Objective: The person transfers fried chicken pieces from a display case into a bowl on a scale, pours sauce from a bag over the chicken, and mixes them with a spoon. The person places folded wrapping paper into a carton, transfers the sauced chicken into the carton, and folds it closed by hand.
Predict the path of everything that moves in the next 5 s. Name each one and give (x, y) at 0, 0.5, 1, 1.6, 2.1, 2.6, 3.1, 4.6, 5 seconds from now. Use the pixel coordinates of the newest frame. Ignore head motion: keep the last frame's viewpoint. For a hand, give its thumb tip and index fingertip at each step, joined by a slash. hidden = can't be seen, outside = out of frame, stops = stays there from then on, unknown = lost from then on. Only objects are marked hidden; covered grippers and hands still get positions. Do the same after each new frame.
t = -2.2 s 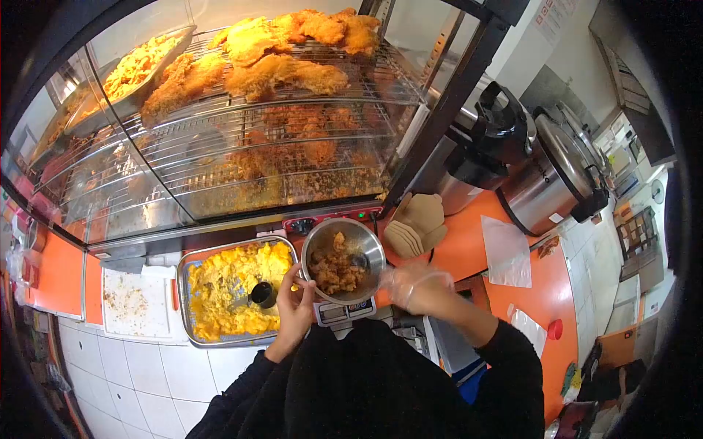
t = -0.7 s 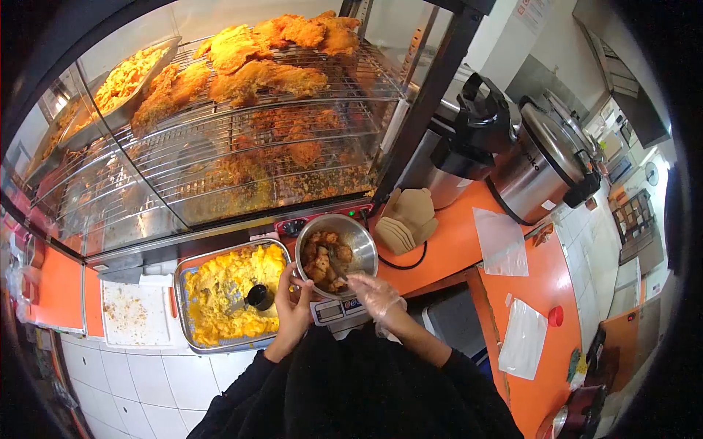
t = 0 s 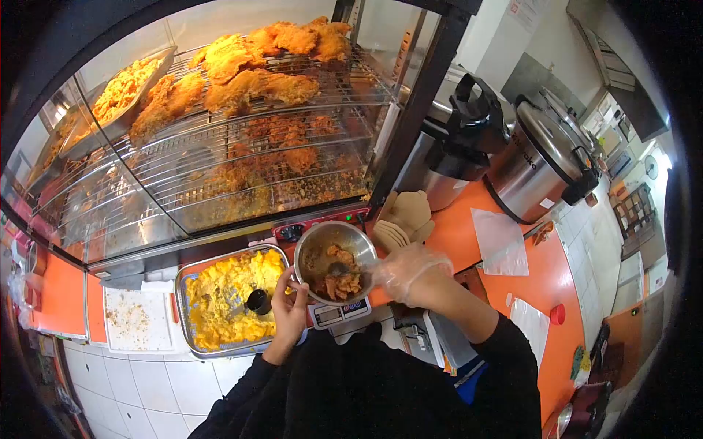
metal spoon: (351, 269) (338, 284) (341, 270) (340, 282) (339, 277) (344, 265) (345, 256) (357, 254) (350, 264)
right hand: (392, 278)/(385, 272) (353, 303)/(352, 296) (360, 287)/(357, 277) (355, 299)/(355, 298) (352, 283)/(343, 282) (377, 285)/(373, 271) (382, 281)/(380, 275) (375, 270)/(372, 266) (372, 287)/(374, 282)

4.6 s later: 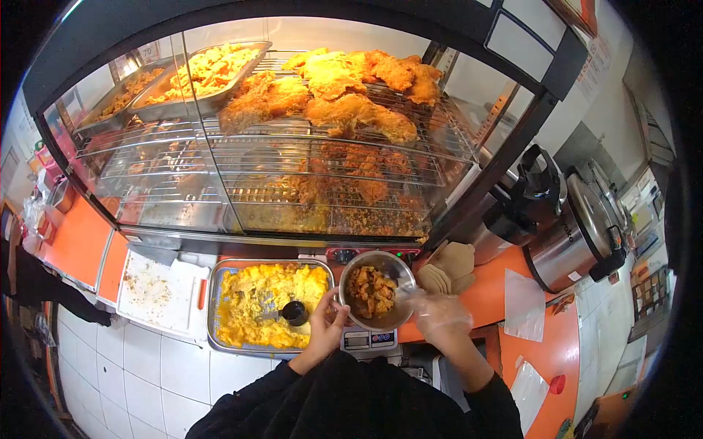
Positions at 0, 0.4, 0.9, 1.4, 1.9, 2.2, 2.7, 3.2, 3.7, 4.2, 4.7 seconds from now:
metal spoon: (404, 291) (397, 299) (375, 311) (395, 277) (380, 315) (373, 317) (395, 283) (375, 316) (398, 301) (388, 293) (403, 312)
left hand: (347, 308)/(340, 289) (352, 308)/(344, 289) (355, 310)/(347, 291) (348, 307)/(340, 289) (354, 311)/(346, 292) (356, 314)/(347, 294) (343, 309)/(335, 291) (354, 315)/(344, 295) (343, 308)/(335, 290) (342, 307)/(334, 290) (413, 346)/(413, 306)
right hand: (418, 310)/(415, 305) (412, 324)/(413, 320) (384, 324)/(381, 318) (416, 311)/(410, 295) (396, 336)/(397, 333) (385, 328)/(381, 323) (422, 316)/(422, 307) (388, 328)/(382, 325) (418, 314)/(415, 305) (409, 311)/(409, 301) (496, 298)/(476, 272)

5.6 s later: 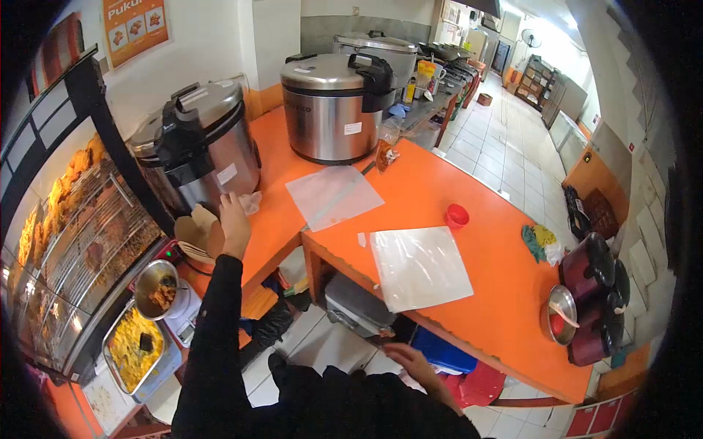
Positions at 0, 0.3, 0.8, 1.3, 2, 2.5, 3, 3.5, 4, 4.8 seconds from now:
white wrapping paper sheet: (334, 196) (334, 196) (337, 191) (331, 194) (333, 194) (335, 194) (344, 221) (435, 195) (500, 314) (493, 316)
left hand: (240, 211)/(237, 197) (323, 234)/(318, 216) (331, 220)/(331, 216) (326, 224)/(329, 208) (330, 225)/(331, 210) (335, 225)/(335, 210) (316, 207)/(297, 192) (419, 191)/(403, 154) (471, 330)/(488, 307) (481, 301)/(472, 303)
right hand: (392, 356)/(388, 350) (428, 378)/(426, 379) (463, 317)/(461, 316) (371, 105)/(390, 85) (369, 92)/(371, 81) (361, 89)/(362, 79) (365, 207)/(377, 194) (476, 211)/(478, 200) (519, 346)/(525, 338) (520, 335)/(519, 340)

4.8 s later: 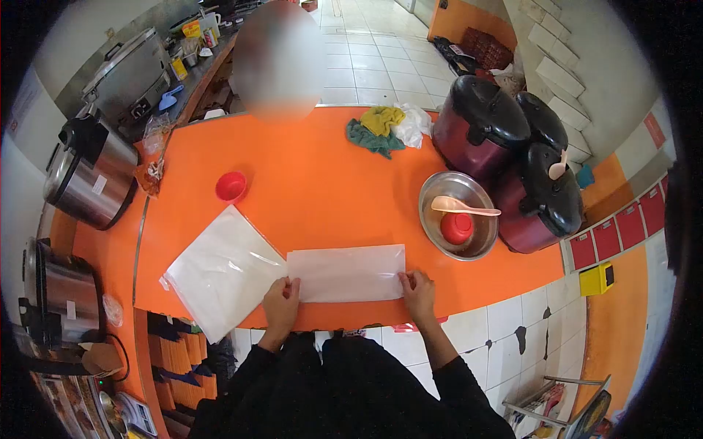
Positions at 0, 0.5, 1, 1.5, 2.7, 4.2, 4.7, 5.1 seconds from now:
printed paper food carton: hidden hidden hidden hidden hidden hidden (74, 292) (186, 277)
left hand: (298, 281)/(292, 286) (298, 282)/(291, 288) (304, 286)/(292, 278) (346, 326)/(346, 302) unknown
right hand: (400, 276)/(405, 280) (400, 282)/(406, 283) (401, 283)/(410, 276) (389, 286)/(406, 271) unknown

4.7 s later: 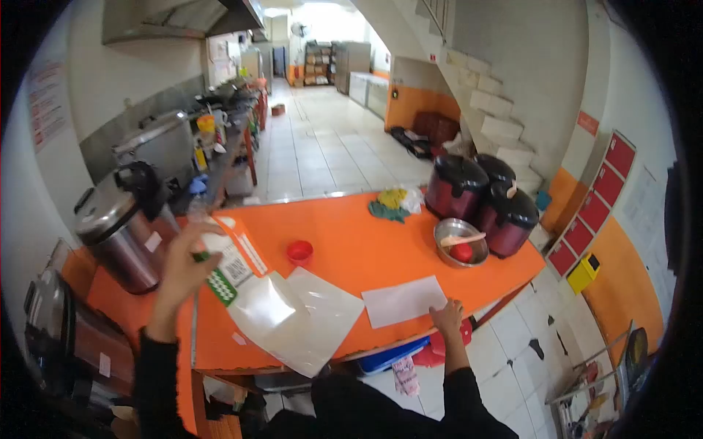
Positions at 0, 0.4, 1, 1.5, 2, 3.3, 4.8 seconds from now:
white wrapping paper sheet: (404, 301) (403, 303) (401, 298) (336, 250) (308, 316) (308, 337) (300, 338)
printed paper food carton: (248, 280) (307, 301) (297, 281) (297, 281) (297, 281) (296, 306) (293, 307)
left hand: (215, 261)/(218, 238) (285, 284)/(283, 272) (340, 285)/(332, 273) (286, 277)/(298, 269) (271, 322)/(254, 313) (308, 352)/(298, 339) (287, 345)/(286, 342)
right hand: (430, 309)/(452, 297) (428, 301)/(452, 294) (426, 289)/(436, 272) (346, 243)/(346, 225) (342, 302)/(347, 289) (324, 342)/(318, 327) (310, 339)/(311, 332)

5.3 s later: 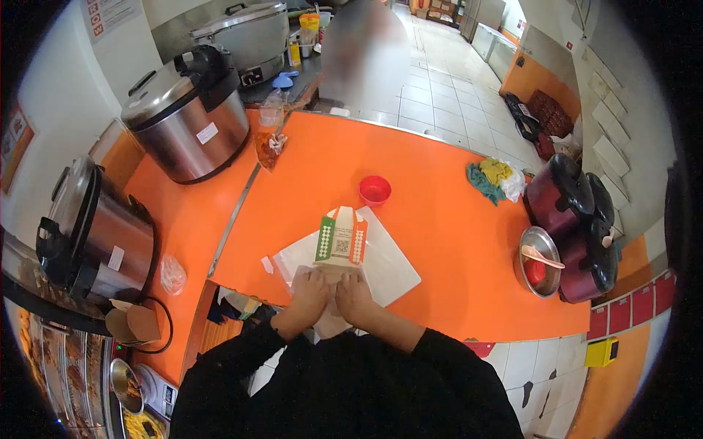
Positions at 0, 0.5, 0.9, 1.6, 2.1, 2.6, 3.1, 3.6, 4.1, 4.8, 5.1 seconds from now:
steel mixing bowl with chicken: (125, 385) (125, 385) (125, 385) (136, 379) (138, 381) (180, 308) (311, 228) (311, 220) (319, 216) (319, 235) (320, 238)
metal spoon: hidden hidden hidden (122, 387) (121, 381) (163, 311) (346, 227) (342, 226) (342, 235) (340, 268) (344, 272)
white wrapping paper sheet: (332, 285) (331, 281) (317, 277) (328, 284) stops
printed paper food carton: (339, 258) (330, 254) (315, 265) (323, 277) stops
left hand: (320, 295)/(319, 288) (329, 287)/(326, 277) (243, 327)/(232, 314) (132, 406)/(127, 408) (127, 404)/(118, 405) (131, 324)/(115, 309) (269, 218)/(255, 199) (276, 203)/(266, 186) (283, 204)/(272, 187) (289, 231)/(275, 219) (290, 237)/(280, 227)
right hand: (342, 298)/(347, 289) (342, 292)/(339, 279) (336, 281)/(327, 275) (136, 400)/(129, 380) (132, 381)/(129, 375) (198, 321)/(184, 309) (380, 255)/(374, 244) (368, 254)/(361, 238) (362, 263)/(361, 250) (371, 285)/(364, 277) (374, 292)/(368, 281)

